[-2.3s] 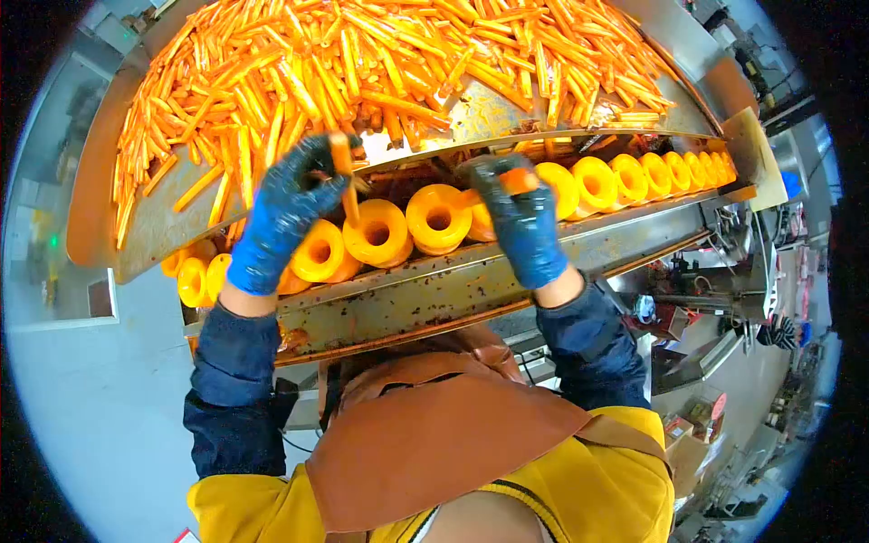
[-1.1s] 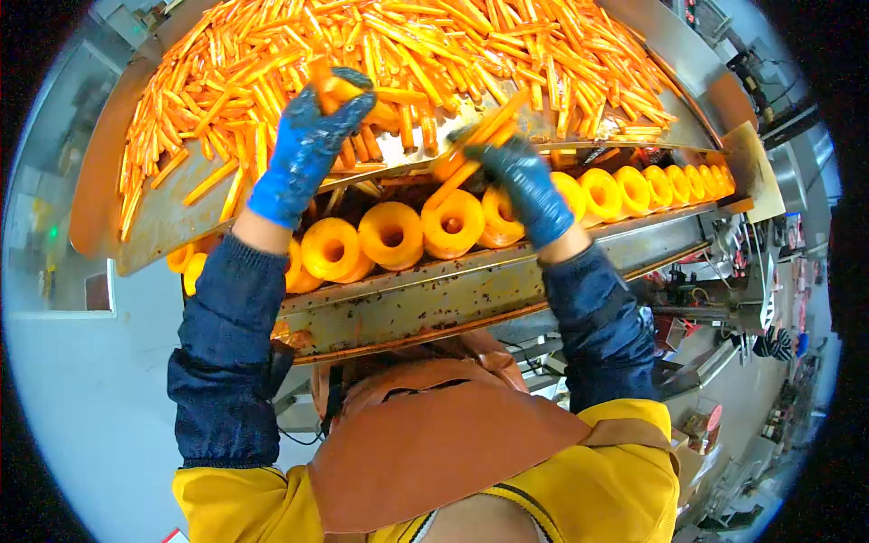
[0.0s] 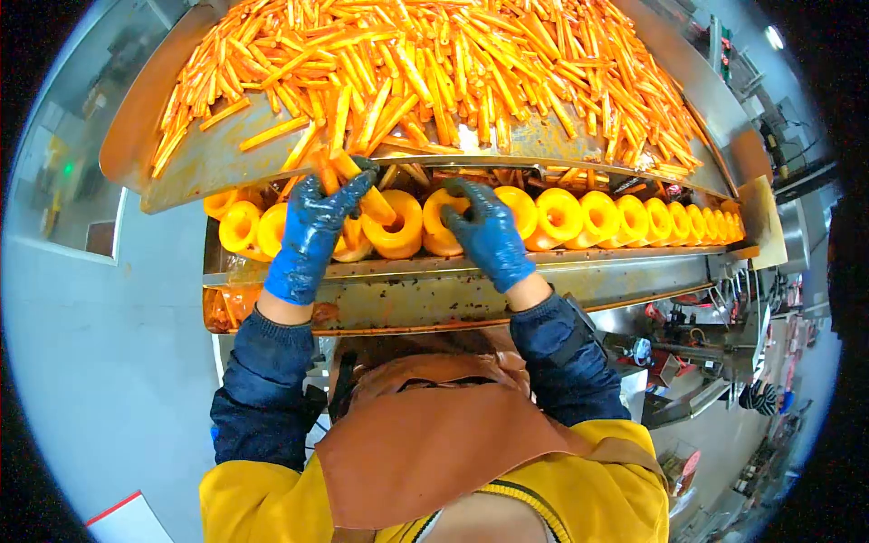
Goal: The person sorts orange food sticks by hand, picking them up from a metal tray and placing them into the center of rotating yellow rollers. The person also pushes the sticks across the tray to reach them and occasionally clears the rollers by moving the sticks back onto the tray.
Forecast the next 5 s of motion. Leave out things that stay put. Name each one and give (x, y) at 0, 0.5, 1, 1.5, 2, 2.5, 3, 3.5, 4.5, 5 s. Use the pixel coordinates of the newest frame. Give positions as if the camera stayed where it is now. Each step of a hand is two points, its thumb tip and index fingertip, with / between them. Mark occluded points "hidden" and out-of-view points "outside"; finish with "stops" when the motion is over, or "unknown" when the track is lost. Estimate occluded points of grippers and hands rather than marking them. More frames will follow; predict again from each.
bunch of orange sticks: hidden hidden (411, 63) (514, 127) (427, 190) (390, 200) hidden hidden hidden hidden
bunch of orange sticks: hidden hidden hidden hidden hidden hidden (434, 82) (410, 188) (381, 192) (386, 193)
left hand: (368, 181)/(367, 170) (354, 216)/(348, 190) (346, 163)/(346, 151) (326, 130)/(328, 118) (308, 133)/(304, 126) (309, 134)/(303, 124) (309, 134)/(302, 125) (309, 133)/(302, 125) (310, 133)/(301, 125) (302, 147)/(304, 137)
right hand: (448, 212)/(452, 187) (447, 211)/(448, 194) (405, 79)/(425, 58) (506, 118)/(514, 111) (408, 208)/(421, 191) (381, 207)/(391, 196) (433, 93)/(444, 85) (408, 184)/(412, 166) (363, 195)/(367, 162) (378, 213)/(382, 193)

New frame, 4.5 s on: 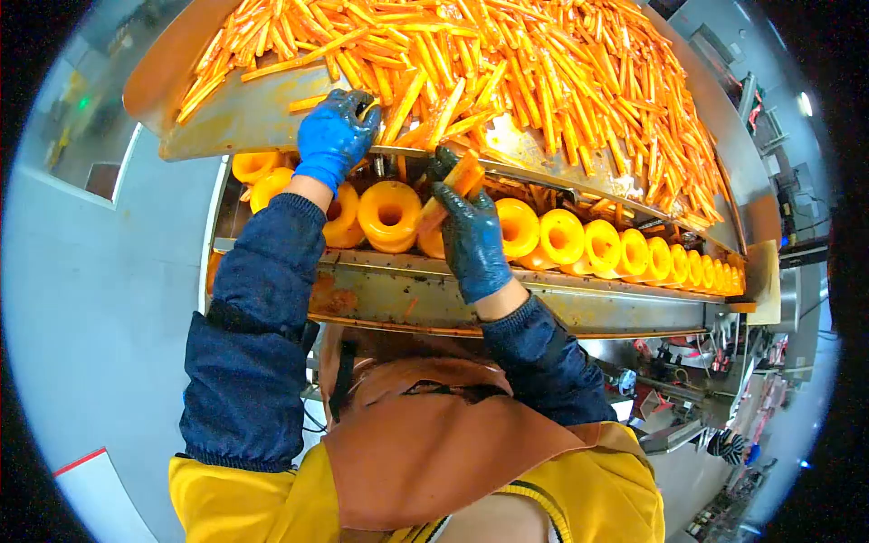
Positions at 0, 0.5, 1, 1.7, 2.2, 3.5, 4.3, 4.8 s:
bunch of orange sticks: (452, 190) (449, 191) (491, 201) (555, 220) hidden hidden hidden hidden
bunch of orange sticks: hidden hidden hidden hidden (441, 103) (414, 176) (363, 167) hidden
left hand: (377, 110)/(366, 99) (362, 122)/(366, 112) (334, 107)/(337, 90) (374, 107)/(366, 97) (449, 126)/(418, 68) (466, 205)/(466, 189) (407, 184)/(397, 159) (407, 161)/(404, 137)
right hand: (435, 190)/(441, 156) (437, 210)/(445, 190) (467, 211)/(470, 207) (554, 198)/(551, 185) (494, 146)/(497, 143) (518, 207)/(528, 191) (528, 237)/(531, 221) (505, 160)/(501, 144)

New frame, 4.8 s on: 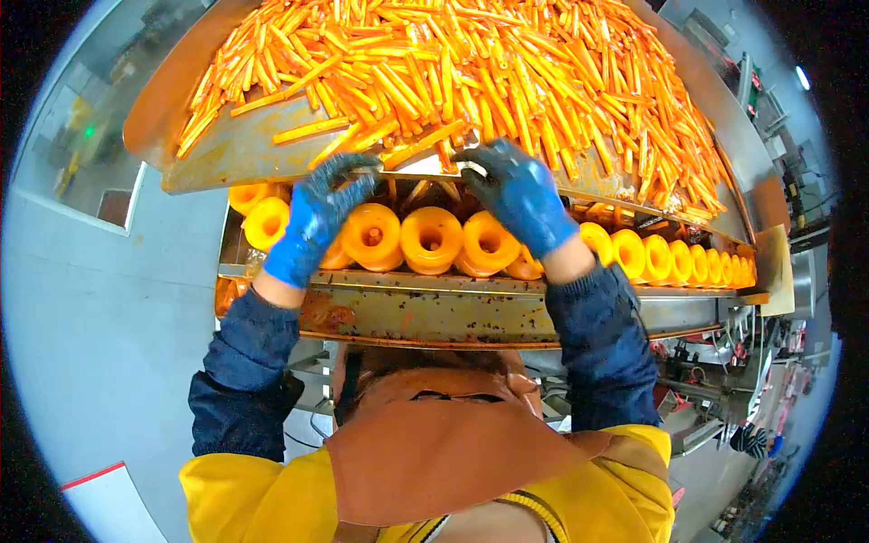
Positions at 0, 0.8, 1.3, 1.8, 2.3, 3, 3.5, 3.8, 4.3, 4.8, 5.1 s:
bunch of orange sticks: hidden (463, 127) (469, 186) hidden hidden hidden hidden hidden hidden hidden hidden
bunch of orange sticks: hidden hidden hidden hidden (533, 76) (543, 169) (489, 208) (486, 219) (473, 226) (430, 210) (397, 196)
orange food stick: (364, 141) (342, 128) stops
left hand: (375, 185)/(373, 162) (335, 141)/(330, 119) stops
right hand: (470, 174)/(465, 159) (474, 147)/(486, 132) (433, 196)/(438, 192) (510, 100)/(515, 99) (525, 92)/(551, 70) (542, 160)/(536, 146) (482, 204)/(477, 183) (479, 217)/(478, 201) (457, 208)/(458, 181) (397, 203)/(409, 166) (359, 190)/(374, 164)

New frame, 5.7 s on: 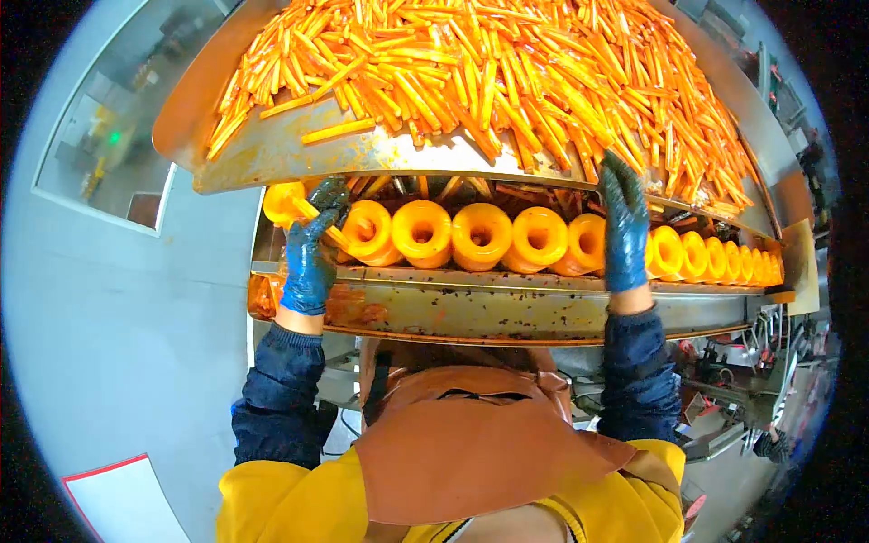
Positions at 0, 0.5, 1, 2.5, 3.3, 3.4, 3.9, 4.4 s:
bunch of orange sticks: hidden hidden (423, 106) (304, 208) hidden hidden hidden hidden
bunch of orange sticks: hidden hidden hidden hidden hidden hidden (433, 109) (354, 114)
left hand: (331, 218)/(330, 187) (345, 146)/(345, 131) (422, 96)/(424, 91) (310, 200)/(313, 180) (329, 134)/(332, 113) (338, 136)/(339, 121) (445, 102)/(427, 99) (354, 118)/(371, 112)
right hand: (605, 178)/(609, 159) (620, 141)/(624, 138) (622, 140)/(628, 143) stops

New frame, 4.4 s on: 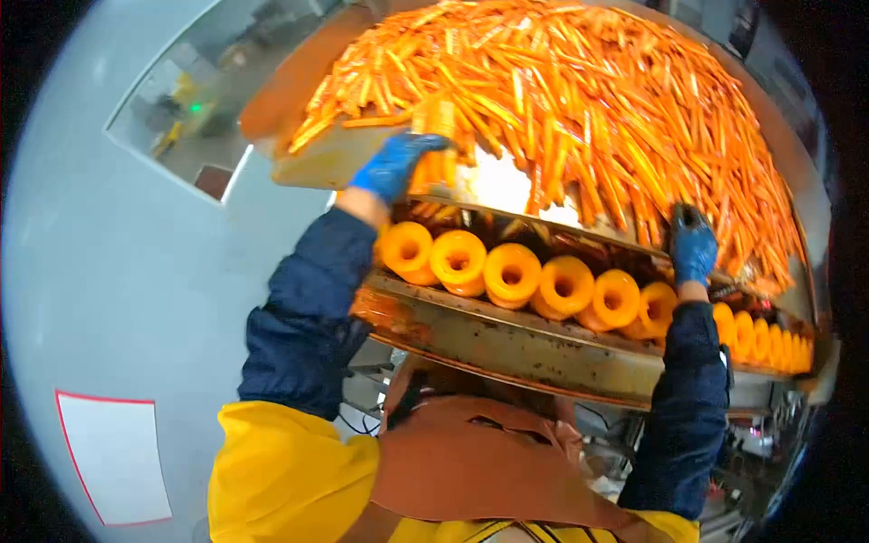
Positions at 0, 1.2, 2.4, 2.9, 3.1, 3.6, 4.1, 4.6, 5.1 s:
bunch of orange sticks: (434, 144) (348, 213) (354, 216) hidden hidden hidden hidden hidden hidden
bunch of orange sticks: hidden hidden hidden hidden (565, 162) (385, 171) (393, 232) (361, 207) (395, 245)
left hand: (434, 147)/(450, 145) (358, 207)/(355, 190) (358, 205)/(360, 189) (583, 180)/(546, 163) (583, 167)/(557, 154) (380, 180)/(392, 179) (384, 250)/(398, 226) (384, 215)/(378, 182) (412, 224)/(413, 212)

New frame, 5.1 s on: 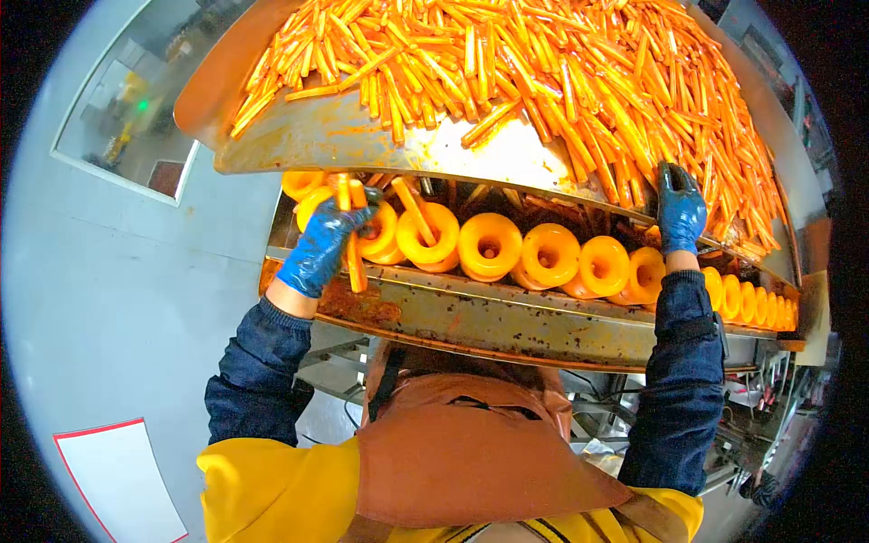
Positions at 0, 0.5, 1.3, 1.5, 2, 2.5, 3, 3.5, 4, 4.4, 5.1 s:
bunch of orange sticks: (350, 228) (355, 222) (309, 196) (309, 206) (310, 232) hidden hidden hidden hidden hidden hidden
orange food stick: (414, 212) (466, 205) (528, 244) (532, 252) hidden hidden hidden hidden hidden hidden hidden
bunch of orange sticks: hidden hidden hidden hidden hidden hidden hidden (606, 108) (591, 109) (542, 183) (433, 240)
left hand: (366, 202)/(367, 188) (370, 199)/(362, 171) (331, 178)/(325, 161) (362, 207)/(351, 185) (341, 227)/(340, 212) (349, 143)/(339, 105) (509, 119)/(513, 102) (391, 139)/(403, 114) (384, 135)/(387, 121) stops
right hand: (661, 169)/(668, 167) (466, 226)/(481, 209) (527, 252)/(531, 232) (531, 261)/(535, 246) (497, 305)/(498, 270) (598, 276)/(592, 264) (558, 158)/(570, 128) (607, 142)/(619, 120) (589, 134)/(602, 115) (509, 202)/(515, 188) (453, 248)/(452, 228)

